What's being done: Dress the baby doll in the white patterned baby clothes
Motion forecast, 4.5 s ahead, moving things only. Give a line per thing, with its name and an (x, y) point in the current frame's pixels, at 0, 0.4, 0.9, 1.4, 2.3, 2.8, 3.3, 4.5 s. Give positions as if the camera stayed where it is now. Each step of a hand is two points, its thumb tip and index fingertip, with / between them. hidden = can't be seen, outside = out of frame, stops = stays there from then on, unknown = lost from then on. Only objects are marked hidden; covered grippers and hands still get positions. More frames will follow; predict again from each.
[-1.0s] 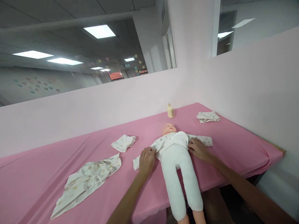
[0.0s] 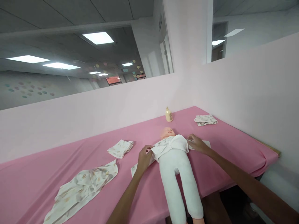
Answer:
white patterned baby pants: (206, 120) (206, 120) (204, 119) (204, 112) hidden outside (211, 222) hidden
left hand: (152, 148)/(154, 148) (155, 142)/(155, 146) (152, 146)/(152, 149) (152, 146)/(152, 149) unknown
right hand: (188, 141)/(187, 139) (200, 125)/(203, 120) (201, 120)/(200, 121) (210, 100)/(209, 102) (199, 103)/(187, 107) (185, 216)/(168, 176) (198, 121)/(204, 129) (200, 158)/(186, 143)

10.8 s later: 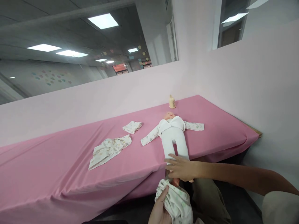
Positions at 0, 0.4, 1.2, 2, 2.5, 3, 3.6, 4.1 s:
white patterned baby pants: (175, 201) (174, 190) (168, 182) (170, 182) (169, 180) (167, 181) (168, 179) (172, 166)
left hand: (172, 185)/(173, 182) (165, 178)/(168, 170) (161, 170)/(165, 163) (169, 176)/(169, 165) (167, 177)/(167, 166) (166, 174)/(167, 165) (165, 173)/(167, 166) (166, 171)/(164, 162)
right hand: (179, 178)/(171, 178) (177, 168)/(164, 170) (172, 197)/(161, 174) (175, 172)/(171, 174) (172, 182)/(168, 170) (171, 199)/(163, 178) (173, 180)/(169, 176) (174, 155)/(175, 154)

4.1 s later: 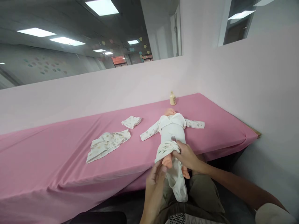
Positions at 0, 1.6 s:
white patterned baby pants: (173, 162) (166, 158)
left hand: (166, 167)/(165, 158) (156, 149)/(156, 143)
right hand: (175, 151)/(176, 151) (150, 145)/(150, 142)

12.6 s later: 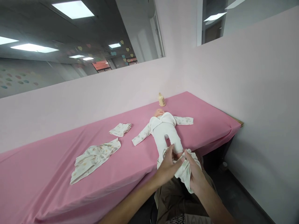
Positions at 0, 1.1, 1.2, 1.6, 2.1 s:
white patterned baby pants: (184, 169) (182, 159) (180, 157) (179, 154) (178, 149)
left hand: (184, 158)/(176, 144) (177, 159)/(181, 156) (175, 158)/(178, 157) (174, 154)/(177, 152) (170, 150)/(174, 143)

